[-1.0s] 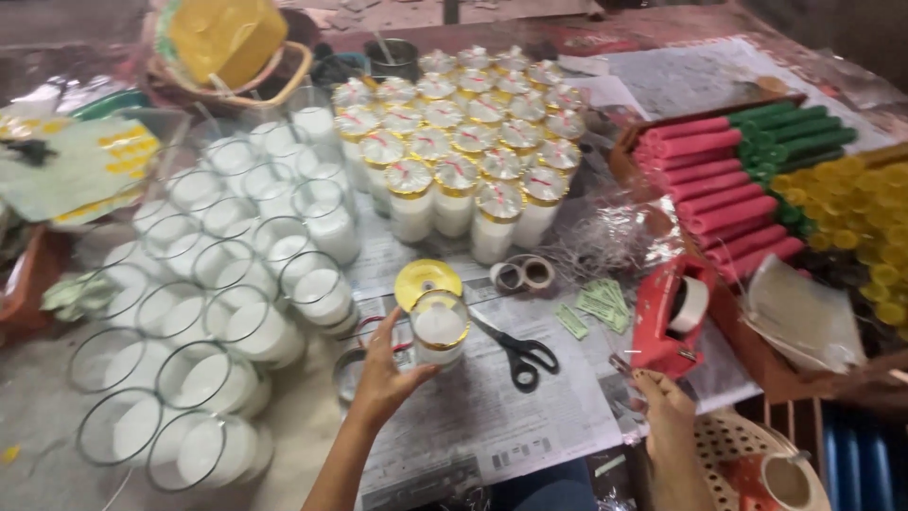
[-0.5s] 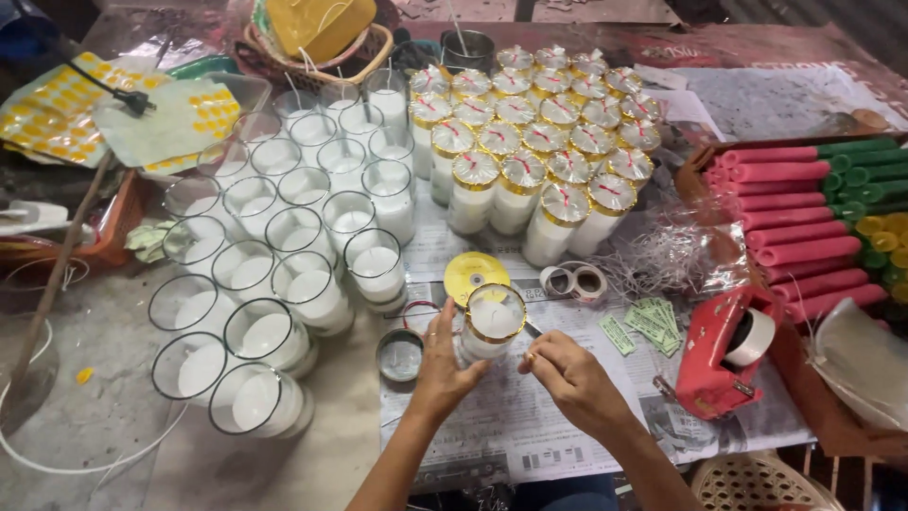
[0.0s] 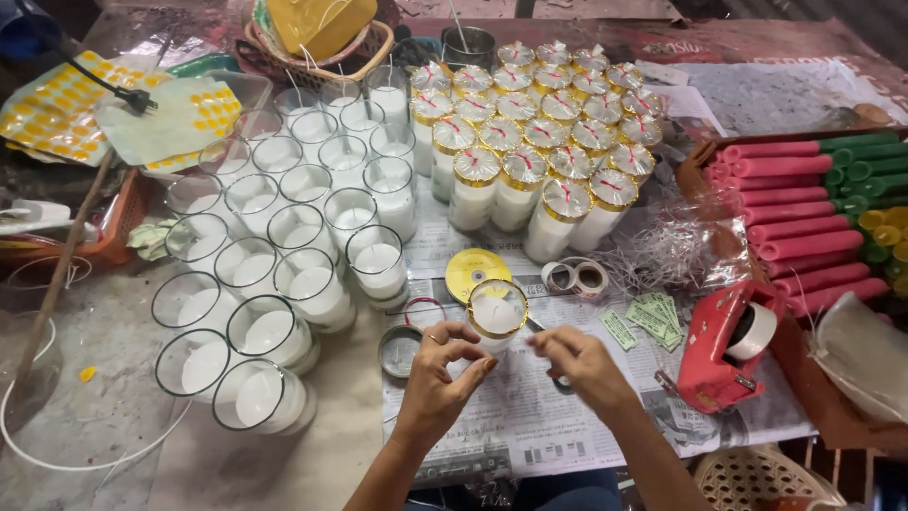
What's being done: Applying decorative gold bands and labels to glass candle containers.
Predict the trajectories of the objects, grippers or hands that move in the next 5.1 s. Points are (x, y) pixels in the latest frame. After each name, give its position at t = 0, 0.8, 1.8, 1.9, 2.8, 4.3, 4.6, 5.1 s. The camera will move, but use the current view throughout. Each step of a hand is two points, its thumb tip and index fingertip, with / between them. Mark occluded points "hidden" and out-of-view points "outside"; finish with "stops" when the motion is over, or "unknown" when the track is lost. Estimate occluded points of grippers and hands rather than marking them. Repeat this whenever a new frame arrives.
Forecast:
strip of clear tape: (511, 348) (497, 343) (497, 335) (497, 336) hidden hidden hidden hidden
strip of clear tape: hidden hidden hidden hidden hidden (616, 372) (522, 350) (517, 348)
left hand: (494, 362)/(490, 363) (478, 343)/(476, 343) (468, 324)/(466, 320) (465, 326)/(464, 322) (505, 322)/(505, 317) (512, 345)/(482, 273) (491, 354)/(465, 302) (495, 360)/(493, 360)
right hand: (540, 346)/(526, 349) (520, 343)/(520, 343) (529, 328)/(530, 323) (532, 330)/(532, 326) (607, 343)/(612, 319) (634, 383)/(621, 383) (539, 350)/(529, 366) (548, 341)/(530, 349)

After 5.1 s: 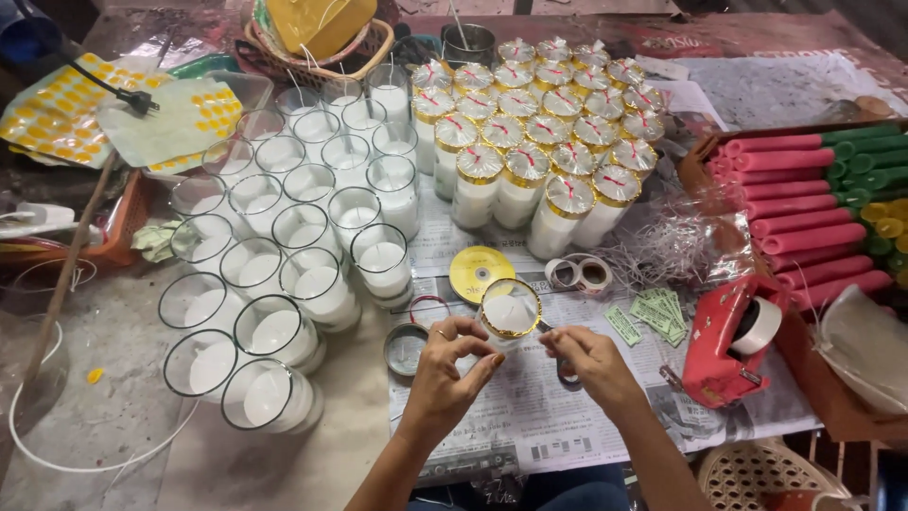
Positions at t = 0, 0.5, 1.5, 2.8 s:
glass candle with gold rim band: (506, 315) (506, 315) (510, 316) (484, 341)
left hand: (501, 357)/(499, 357) (493, 352)/(491, 351) (486, 323)/(484, 320) (430, 395)/(441, 377)
right hand: (554, 337)/(535, 346) (531, 362)/(528, 360) (544, 334)/(545, 330) (814, 342)/(823, 347)

